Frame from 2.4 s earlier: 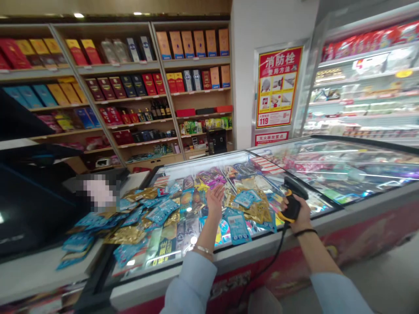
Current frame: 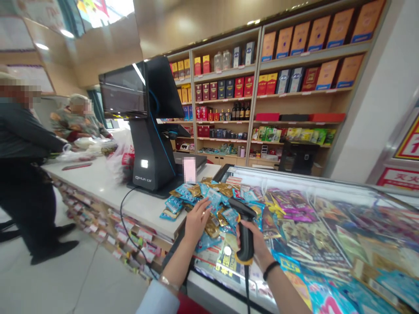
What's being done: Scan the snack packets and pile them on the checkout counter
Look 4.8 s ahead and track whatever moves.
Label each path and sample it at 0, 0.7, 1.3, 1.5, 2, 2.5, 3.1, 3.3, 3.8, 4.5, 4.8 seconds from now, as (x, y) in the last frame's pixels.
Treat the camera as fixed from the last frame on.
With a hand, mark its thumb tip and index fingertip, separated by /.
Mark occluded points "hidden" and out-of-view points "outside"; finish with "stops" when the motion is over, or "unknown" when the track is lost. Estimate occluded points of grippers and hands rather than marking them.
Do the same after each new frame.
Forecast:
black and yellow barcode scanner: (245, 229) (244, 224) (245, 223) (245, 224) (243, 223) (247, 222) (367, 271) outside outside outside outside
blue snack packet: (213, 197) (203, 185) (203, 186) (202, 187) (202, 186) (200, 186) (280, 216) (331, 236) (388, 266) (361, 255) (361, 255)
left hand: (210, 205)/(213, 199) (202, 189)/(195, 183) (202, 191)/(198, 185) (202, 191)/(199, 185) (201, 192)/(198, 185) (202, 193)/(195, 184) (282, 220)/(266, 203) (330, 242)/(310, 218) (387, 266)/(377, 252) (352, 245)/(356, 242) (352, 248)/(362, 241)
right hand: (241, 215)/(241, 225) (241, 216)/(240, 220) (241, 219)/(239, 219) (242, 218)/(239, 220) (240, 219)/(239, 221) (245, 218)/(242, 222) (365, 263)/(349, 261) outside outside outside outside

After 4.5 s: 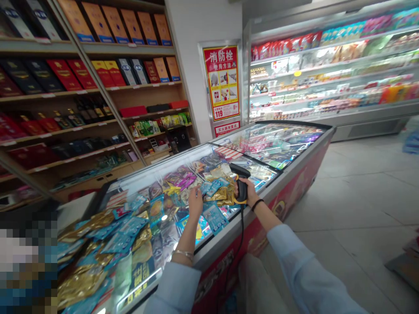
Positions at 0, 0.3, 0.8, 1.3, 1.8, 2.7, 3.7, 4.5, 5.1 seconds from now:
black and yellow barcode scanner: (242, 181) (242, 182) (230, 185) (172, 205) (131, 232) (133, 234) (132, 232) (127, 237) (128, 239)
gold snack packet: hidden hidden hidden hidden hidden hidden (67, 285) (42, 249) (52, 249)
left hand: (199, 190)/(201, 186) (198, 192)/(200, 185) (163, 203)/(165, 192) (65, 260)/(68, 247) (22, 302)/(32, 293) (67, 288)/(74, 274) (68, 278)/(63, 277) (39, 249)/(31, 259) (53, 243)/(40, 256)
right hand: (240, 179)/(237, 180) (240, 180)/(238, 183) (228, 184)/(225, 184) (167, 205)/(168, 210) (123, 232)/(129, 235) (125, 233)/(131, 237) (125, 230)/(129, 235) (116, 239)/(125, 236) (121, 233)/(124, 235)

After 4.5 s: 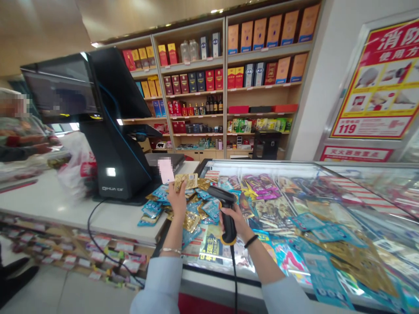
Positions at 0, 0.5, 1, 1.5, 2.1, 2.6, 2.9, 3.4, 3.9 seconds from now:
black and yellow barcode scanner: (226, 212) (225, 213) (238, 206) (348, 222) outside outside (418, 259) outside outside
gold snack packet: (185, 182) (188, 186) (196, 184) (245, 202) (319, 229) (309, 231) (312, 234) (312, 235) (308, 233)
left hand: (184, 182)/(179, 184) (189, 182)/(181, 185) (196, 183)/(187, 185) unknown
right hand: (221, 208)/(223, 210) (224, 205)/(222, 207) (235, 201)/(231, 203) (343, 216)/(336, 219) outside/(410, 255) outside/(408, 250) (412, 249)/(403, 254) (417, 251)/(402, 252) outside/(418, 254)

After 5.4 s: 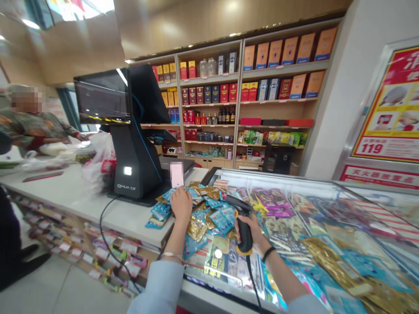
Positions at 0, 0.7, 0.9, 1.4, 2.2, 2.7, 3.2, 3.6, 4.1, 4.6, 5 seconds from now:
black and yellow barcode scanner: (243, 222) (243, 223) (242, 222) (243, 224) (246, 218) (242, 225) (384, 293) outside outside outside outside
blue snack packet: hidden (195, 192) (193, 185) (194, 180) (195, 181) (233, 196) (286, 218) (347, 258) (341, 258) (344, 261) (347, 270)
left hand: (187, 192)/(184, 188) (191, 193)/(192, 192) (189, 190)/(189, 188) stops
right hand: (238, 215)/(236, 219) (238, 216)/(237, 221) (238, 216)/(237, 221) (238, 217)/(236, 221) (242, 214)/(239, 217) (241, 219)/(238, 222) (376, 280)/(361, 272) outside outside outside outside

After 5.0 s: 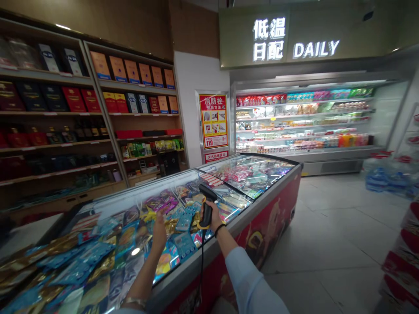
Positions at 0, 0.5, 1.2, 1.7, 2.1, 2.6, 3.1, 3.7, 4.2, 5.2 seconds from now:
black and yellow barcode scanner: (208, 204) (163, 229) (121, 248) (129, 244) (128, 245) (122, 253) (121, 255) (122, 254) (128, 249) (220, 207)
blue snack packet: hidden hidden (77, 269) (71, 272) (56, 272) (46, 266) (49, 265) (45, 265) (50, 265) (179, 220)
left hand: (159, 212)/(168, 208) (92, 247)/(107, 237) (81, 270)/(58, 271) (79, 272)/(43, 286) (59, 277)/(37, 271) (41, 279)/(19, 275) (42, 280)/(37, 270) (34, 281)/(31, 271) (46, 277)/(34, 273) (177, 224)/(170, 217)
right hand: (206, 199)/(204, 202) (162, 225)/(160, 228) (117, 245)/(116, 248) (126, 238)/(125, 245) (125, 241)/(124, 247) (117, 249)/(115, 257) (115, 251)/(115, 258) (117, 250)/(116, 256) (124, 244)/(120, 251) (219, 203)/(216, 204)

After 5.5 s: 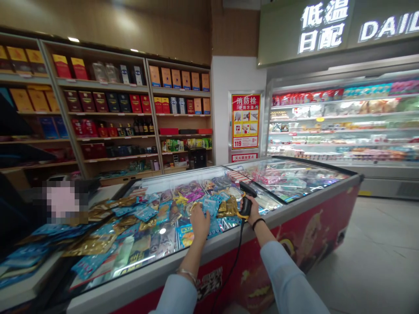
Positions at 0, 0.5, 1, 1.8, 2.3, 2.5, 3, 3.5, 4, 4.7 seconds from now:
black and yellow barcode scanner: (247, 199) (249, 200) (249, 196) (154, 206) (150, 216) (153, 212) (156, 211) (156, 211) (155, 211) (152, 212)
gold snack packet: hidden hidden hidden (96, 248) (96, 248) (96, 248) (97, 238) (97, 220) (98, 204) (99, 205)
left hand: (206, 211)/(202, 205) (205, 211)/(203, 206) (200, 209)/(202, 206) (68, 224)/(74, 222) (71, 245)/(72, 245) (81, 245)/(62, 258) (96, 234)/(86, 237) unknown
right hand: (246, 195)/(244, 197) (249, 196)/(246, 197) (248, 194)/(245, 195) (152, 203)/(149, 207) (147, 211)/(147, 217) (152, 209)/(150, 214) (154, 207)/(153, 213) (154, 206)/(152, 214) (153, 206)/(152, 215) (150, 208)/(149, 215)

